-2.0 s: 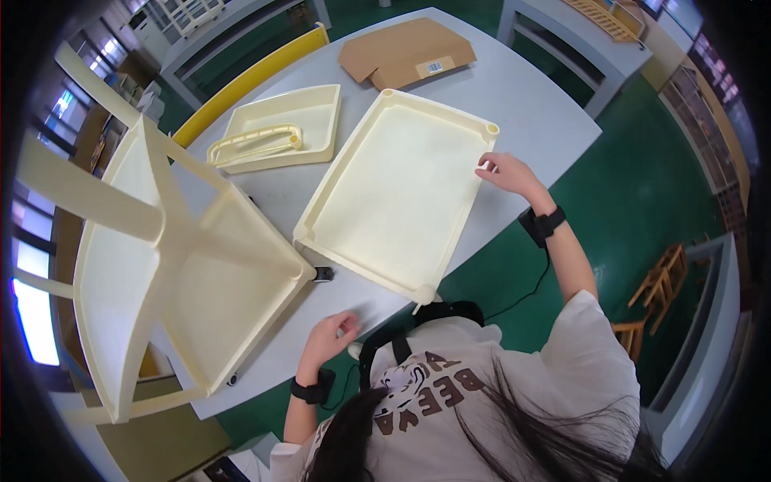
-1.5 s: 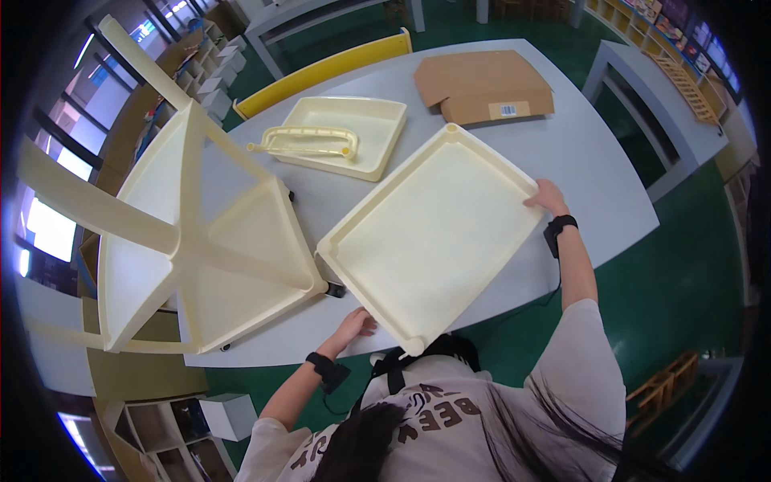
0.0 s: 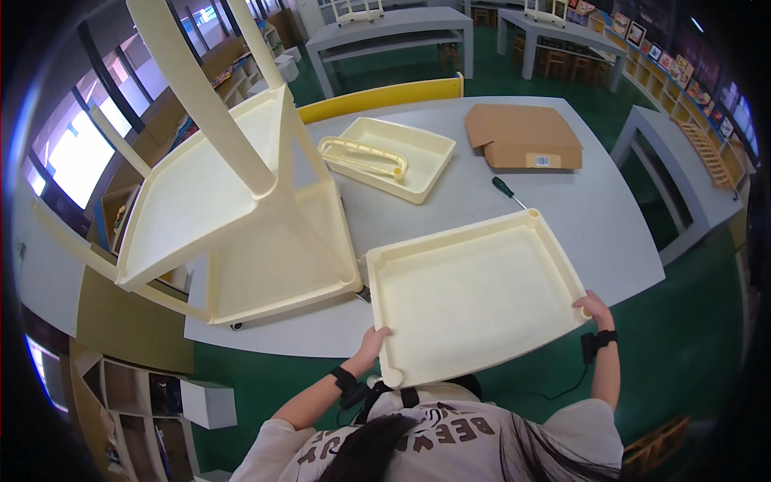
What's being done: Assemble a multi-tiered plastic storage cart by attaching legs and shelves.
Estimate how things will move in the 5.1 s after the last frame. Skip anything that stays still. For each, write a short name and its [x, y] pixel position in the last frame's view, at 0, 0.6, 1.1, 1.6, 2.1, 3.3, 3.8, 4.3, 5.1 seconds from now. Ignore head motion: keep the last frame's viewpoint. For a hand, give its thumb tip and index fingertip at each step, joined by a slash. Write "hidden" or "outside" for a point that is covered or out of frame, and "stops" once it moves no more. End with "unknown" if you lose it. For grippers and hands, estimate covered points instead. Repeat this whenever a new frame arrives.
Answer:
large cream plastic shelf tray: [476, 299] [498, 287] [502, 200] [293, 66] outside [76, 71] [85, 71] [84, 77] [93, 70]
left hand: [389, 332]/[393, 330] [411, 318]/[409, 302] [341, 359]/[374, 196] [55, 200]/[86, 76] unknown
right hand: [575, 303]/[574, 296] [599, 323]/[599, 313] [619, 283]/[612, 271] [630, 165]/[609, 149] [613, 46]/[580, 38] unknown

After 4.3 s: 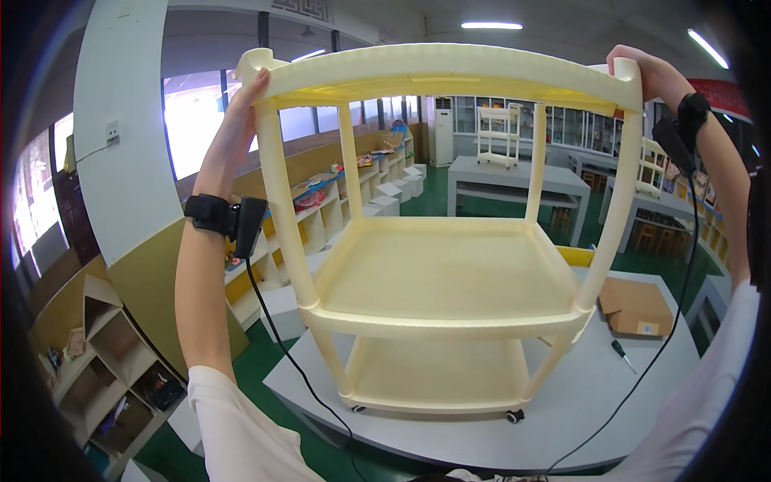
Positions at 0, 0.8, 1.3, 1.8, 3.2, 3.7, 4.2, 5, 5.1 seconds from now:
large cream plastic shelf tray: [446, 75] [442, 77] [500, 105] [449, 80] [446, 80] [453, 94] [520, 90] [500, 86] [493, 86]
left hand: [270, 73]/[275, 80] [272, 71]/[269, 70] [285, 43]/[281, 58] [248, 65]/[269, 70] [242, 88]/[264, 107] [221, 136]/[208, 125] [547, 102]/[546, 48] [571, 108]/[555, 83] [572, 107]/[555, 82]
right hand: [615, 67]/[616, 78] [602, 63]/[601, 76] [603, 60]/[595, 65] [601, 63]/[592, 80] [600, 58]/[587, 74] [586, 69]/[569, 79] [622, 101]/[582, 82] [542, 112]/[543, 106] [534, 110]/[539, 102]

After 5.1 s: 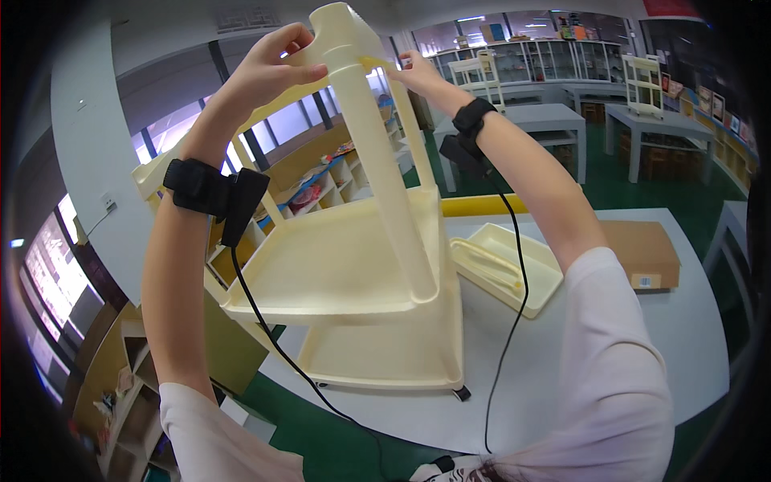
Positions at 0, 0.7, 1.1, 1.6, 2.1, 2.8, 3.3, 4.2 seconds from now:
large cream plastic shelf tray: [289, 87] [285, 92] [280, 85] [277, 89] [267, 96] [277, 90] [289, 68] [278, 65]
cream wheeled cart frame with shelves: [346, 268] [345, 274] [337, 270] [337, 270] [329, 270] [337, 277] [344, 270] [337, 273]
left hand: [330, 73]/[317, 54] [307, 78]/[303, 52] [292, 98]/[295, 54] [233, 110]/[227, 90] [229, 98]/[220, 79] [221, 105]/[210, 93] [215, 121]/[202, 110] [206, 122]/[188, 112]
right hand: [384, 70]/[400, 55] [376, 79]/[391, 58] [367, 61]/[377, 18] [369, 58]/[361, 11] [369, 4]/[355, 5] [388, 49]/[389, 6] [384, 73]/[388, 61] [385, 76]/[390, 65]

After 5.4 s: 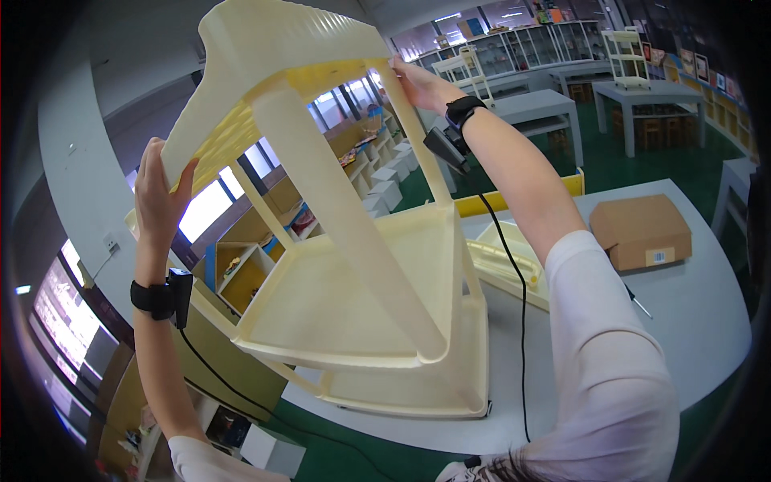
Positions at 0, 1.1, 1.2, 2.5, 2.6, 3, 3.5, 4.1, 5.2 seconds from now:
large cream plastic shelf tray: [259, 84] [271, 91] [269, 90] [215, 147] [209, 153] [227, 138] [227, 138] [210, 160] [230, 138]
cream wheeled cart frame with shelves: [355, 295] [349, 300] [349, 300] [344, 309] [338, 315] [344, 307] [348, 304] [316, 309] [343, 300]
left hand: [191, 159]/[175, 146] [200, 167]/[185, 141] [201, 169]/[187, 141] [313, 99]/[257, 51] [316, 107]/[250, 47] [248, 261]/[212, 226] [172, 254]/[133, 241] [173, 226]/[134, 198] [166, 226]/[138, 202]
right hand: [391, 53]/[376, 71] [371, 27]/outside [362, 34]/outside [318, 122]/outside [322, 135]/outside [377, 255]/[363, 106] [411, 258]/[436, 146] [472, 240]/[509, 130] [469, 260]/[507, 173]

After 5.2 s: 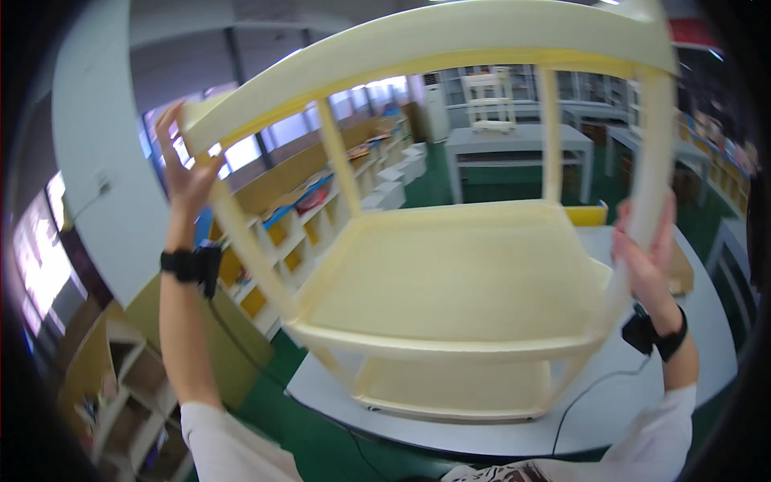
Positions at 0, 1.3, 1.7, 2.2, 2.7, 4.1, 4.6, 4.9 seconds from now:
large cream plastic shelf tray: [434, 51] [420, 53] [325, 94] [260, 107] [326, 90] [398, 64] [419, 49] [397, 47]
cream wheeled cart frame with shelves: [452, 283] [458, 284] [486, 296] [442, 284] [440, 280] [428, 265] [431, 248] [431, 250]
left hand: [214, 152]/[189, 102] [203, 153]/[173, 118] [242, 225]/[211, 171] [320, 341]/[333, 324] [318, 293]/[318, 292] [297, 267]/[295, 240] [257, 227]/[237, 203] [340, 157]/[232, 22]
right hand: [621, 240]/[652, 180] [612, 72]/outside [649, 72]/outside [549, 173]/[544, 133] [544, 176]/[547, 150] [526, 286]/[521, 237] [440, 330]/[436, 282] [419, 343]/[408, 291]

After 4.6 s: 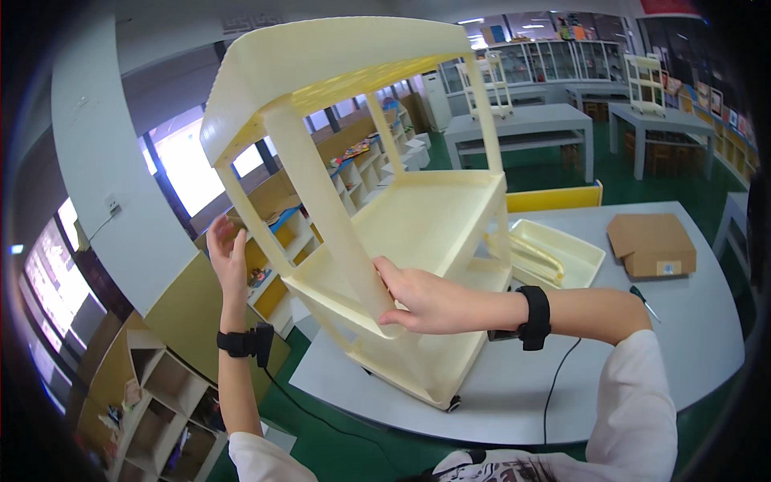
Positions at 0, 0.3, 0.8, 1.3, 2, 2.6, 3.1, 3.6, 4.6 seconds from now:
large cream plastic shelf tray: [337, 72] [316, 76] [323, 69] [311, 85] [325, 81] stops
cream wheeled cart frame with shelves: [404, 241] [391, 246] [382, 267] [368, 267] [407, 245] stops
left hand: [242, 234]/[225, 215] [264, 186]/[174, 102] [295, 145]/[233, 39] [282, 133]/[228, 45] [227, 161]/[174, 97] [184, 194]/[142, 150] [183, 187]/[142, 147] stops
right hand: [384, 318]/[379, 275] [360, 329]/[353, 284] [306, 264]/[295, 217] [305, 269]/[287, 226] [434, 105]/[443, 84] [476, 67]/[465, 3] [462, 51]/[469, 67] [455, 43]/[471, 66] [467, 63]/[452, 5]

